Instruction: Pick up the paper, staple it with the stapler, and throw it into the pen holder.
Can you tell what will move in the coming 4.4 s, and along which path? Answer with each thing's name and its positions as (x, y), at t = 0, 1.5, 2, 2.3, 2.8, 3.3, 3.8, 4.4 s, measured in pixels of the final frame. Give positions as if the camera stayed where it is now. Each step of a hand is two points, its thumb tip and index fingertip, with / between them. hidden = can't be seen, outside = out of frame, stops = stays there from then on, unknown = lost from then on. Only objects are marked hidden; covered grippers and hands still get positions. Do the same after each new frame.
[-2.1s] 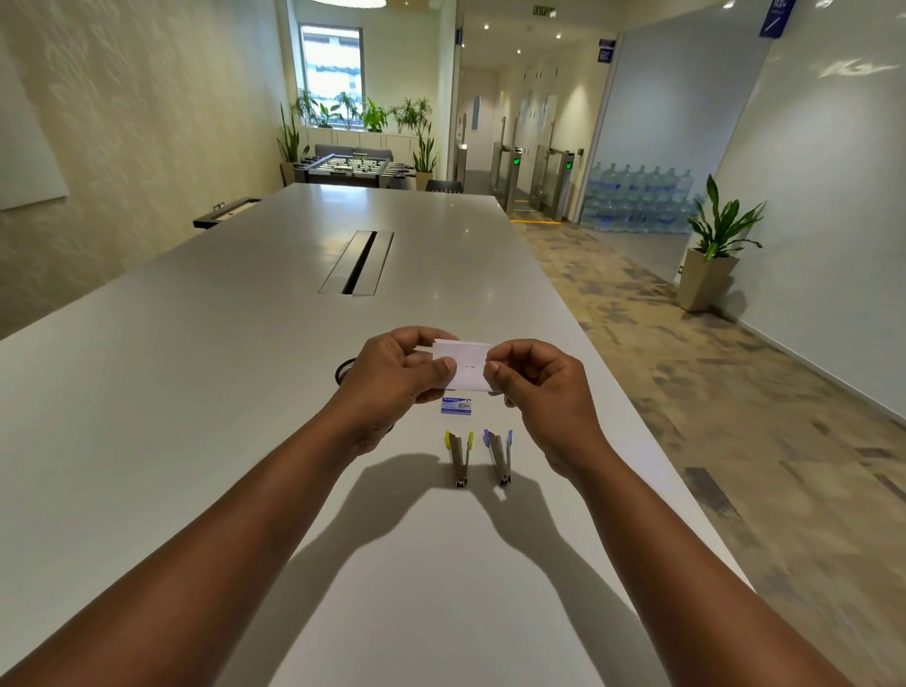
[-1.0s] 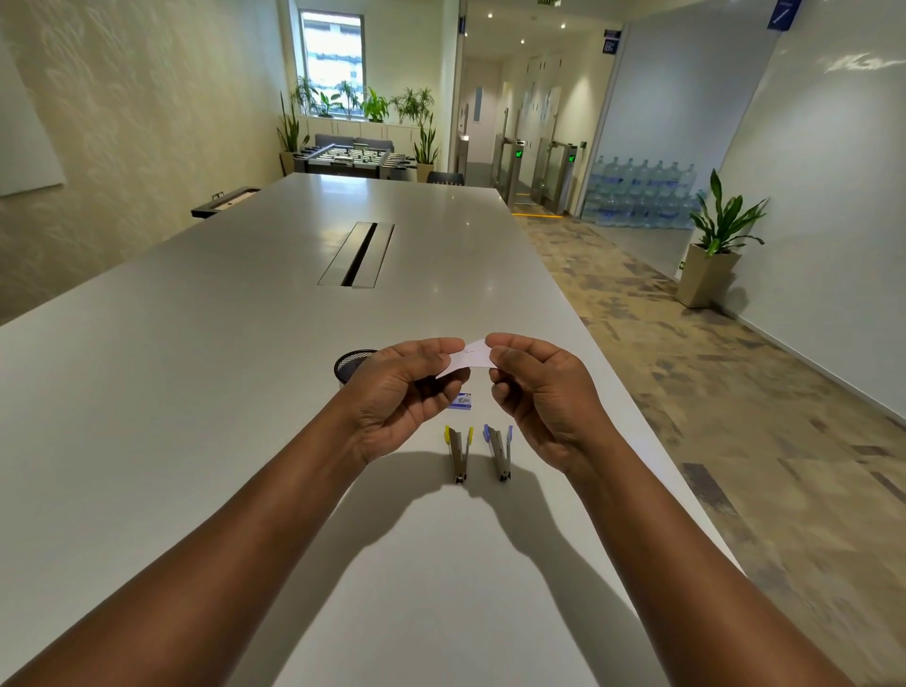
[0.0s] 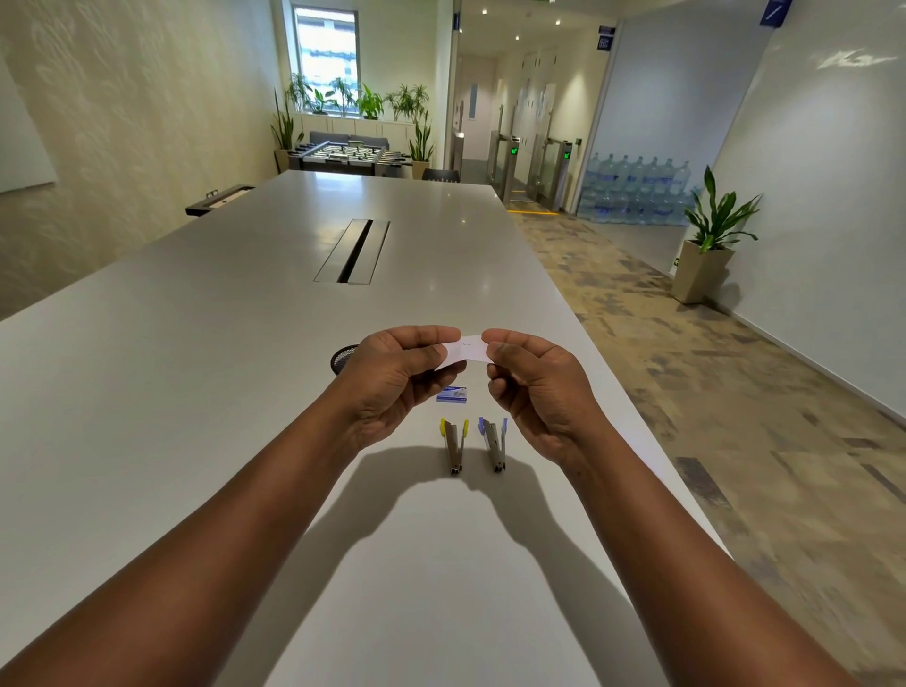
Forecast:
small folded white paper: (466, 350) (470, 387) (468, 387) (469, 387) (465, 381) (449, 389) (390, 346) (354, 361)
left hand: (441, 355)/(455, 339) (461, 382)/(456, 376) (460, 388)/(452, 374) (460, 381)/(453, 378) (453, 400)/(455, 367) (420, 411)/(424, 363) (308, 440)/(325, 446) (318, 432)/(319, 442)
right hand: (488, 353)/(481, 342) (477, 399)/(472, 370) (478, 400)/(471, 370) (477, 401)/(467, 370) (485, 395)/(478, 364) (477, 406)/(478, 393) (423, 347)/(402, 340) (375, 361)/(361, 368)

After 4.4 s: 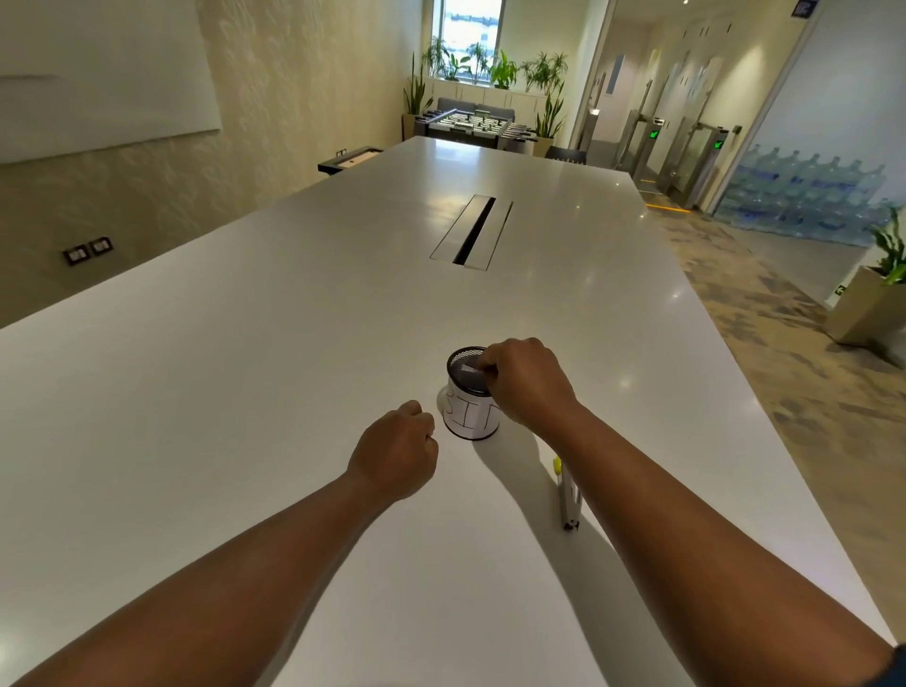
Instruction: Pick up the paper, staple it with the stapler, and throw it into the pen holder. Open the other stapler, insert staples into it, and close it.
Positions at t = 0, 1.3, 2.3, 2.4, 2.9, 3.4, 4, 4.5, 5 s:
blue-tipped metal stapler: hidden (642, 502) (619, 510) (628, 527) (644, 522) (645, 522) (630, 540) (620, 538) (618, 540)
left hand: (419, 436)/(418, 447) (577, 488)/(578, 494) (594, 489)/(578, 514) (596, 491)/(579, 517) (588, 463)/(587, 483) (636, 450)/(637, 451) (623, 464)/(625, 470) (611, 461)/(623, 459) (610, 460)/(624, 460)
right hand: (497, 372)/(478, 377) (625, 509)/(642, 521) (610, 496)/(609, 525) (626, 491)/(624, 521) (660, 507)/(655, 518) (648, 567)/(654, 505) (606, 561)/(627, 478) (613, 535)/(617, 461) (609, 532)/(619, 484)

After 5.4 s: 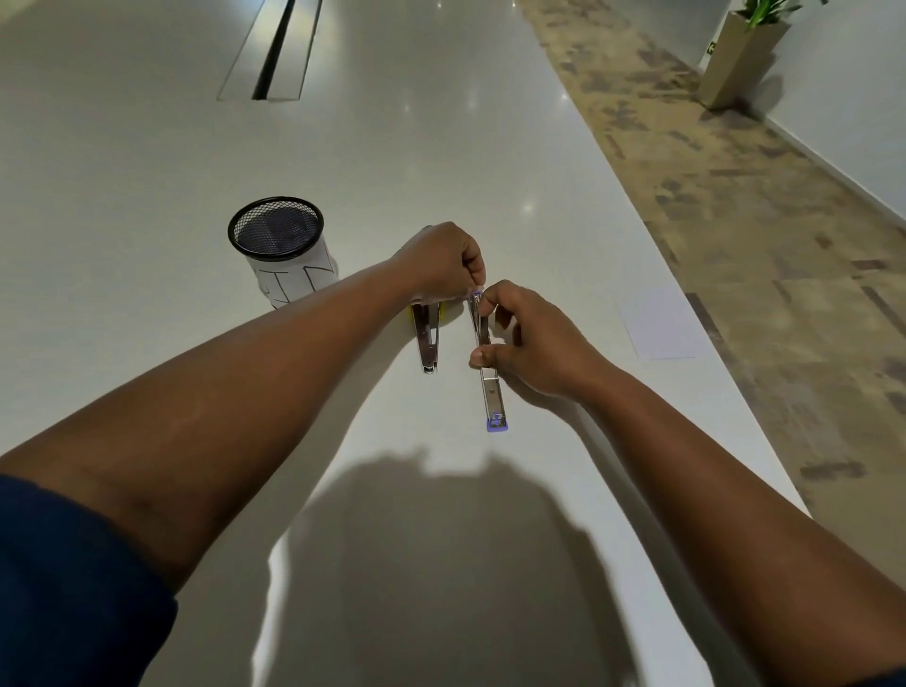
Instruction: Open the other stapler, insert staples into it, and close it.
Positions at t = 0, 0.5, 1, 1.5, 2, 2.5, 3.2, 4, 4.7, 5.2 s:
short strip of staples: hidden hidden hidden hidden hidden hidden (449, 271) (442, 282) (443, 291) (443, 291)
left hand: (463, 288)/(480, 286) (469, 283)/(478, 282) (413, 263)/(412, 241) (432, 271)/(423, 252) stops
right hand: (472, 360)/(487, 322) (474, 355)/(478, 329) (491, 266)/(482, 259) (446, 273)/(447, 251) (452, 269)/(447, 251) (448, 252)/(442, 256) (452, 259)/(449, 264) (456, 275)/(450, 272) (454, 268)/(452, 264) (451, 263)/(451, 252)

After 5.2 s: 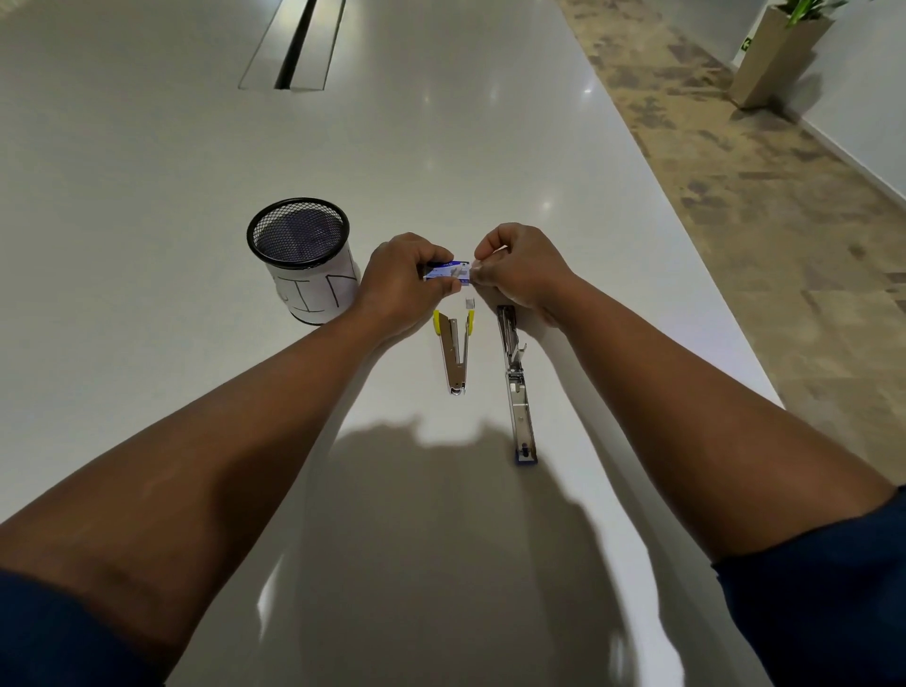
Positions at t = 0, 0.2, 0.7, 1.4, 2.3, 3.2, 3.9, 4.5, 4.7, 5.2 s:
short strip of staples: (470, 303) (470, 303) (473, 295) (518, 284) hidden hidden hidden hidden hidden hidden
left hand: (456, 279)/(447, 254) (457, 278)/(446, 253) (457, 283)/(443, 248) (513, 291)/(520, 280) (513, 325)/(517, 325) (506, 333)/(506, 335) (501, 323)/(501, 333) (511, 322)/(506, 330) (509, 328)/(509, 332) (504, 339)/(501, 318)
right hand: (479, 272)/(480, 261) (488, 288)/(481, 283) (487, 297)/(481, 297) (513, 301)/(531, 292) (502, 378)/(527, 381) (505, 378)/(533, 386) stops

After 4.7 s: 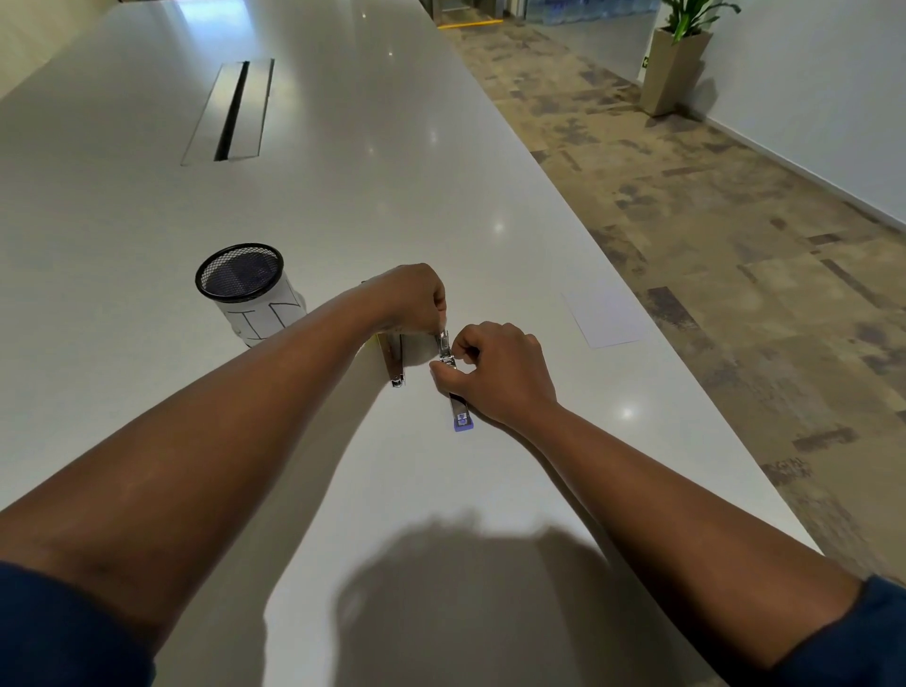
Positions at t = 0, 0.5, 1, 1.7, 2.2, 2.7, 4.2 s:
blue-tipped metal stapler: (452, 370) (452, 369) (450, 367) (450, 367) (446, 369) (455, 363) (380, 317)
left hand: (436, 323)/(438, 327) (435, 334)/(431, 317) (424, 304)/(421, 310) (427, 317)/(423, 313) (424, 303)/(423, 302) (408, 300)/(416, 298) (348, 302)/(367, 296)
right hand: (438, 362)/(464, 366) (439, 364)/(467, 368) (437, 362)/(460, 358) (437, 362)/(456, 344) (440, 360)/(436, 338) (445, 368)/(456, 298) (374, 341)/(375, 279)

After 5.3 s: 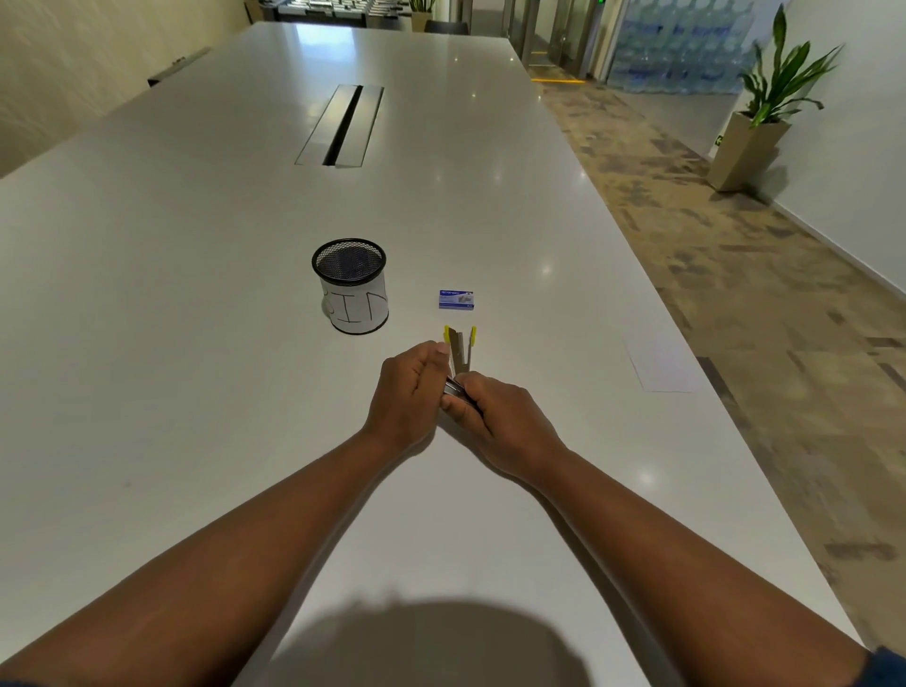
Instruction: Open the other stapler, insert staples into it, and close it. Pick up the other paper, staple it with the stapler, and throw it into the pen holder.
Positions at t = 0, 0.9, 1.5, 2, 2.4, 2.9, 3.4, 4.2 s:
blue-tipped metal stapler: (454, 390) (462, 386) (670, 358) (729, 365) (708, 353) (598, 321) (569, 305) (568, 301)
small white paper sheet: (665, 365) (665, 365) (665, 365) (697, 341) (672, 325) (555, 311) (522, 328) (517, 325)
left hand: (438, 347)/(437, 383) (447, 340)/(452, 379) (614, 365)/(604, 336) (657, 374)/(644, 310) (619, 339)/(616, 324) (527, 307)/(515, 279) (505, 313)/(498, 294) (496, 302)/(499, 291)
right hand: (444, 393)/(458, 404) (470, 401)/(472, 395) (659, 373)/(673, 378) (704, 380)/(706, 385) (673, 331)/(668, 347) (561, 319)/(557, 302) (532, 303)/(527, 298) (527, 298)/(528, 299)

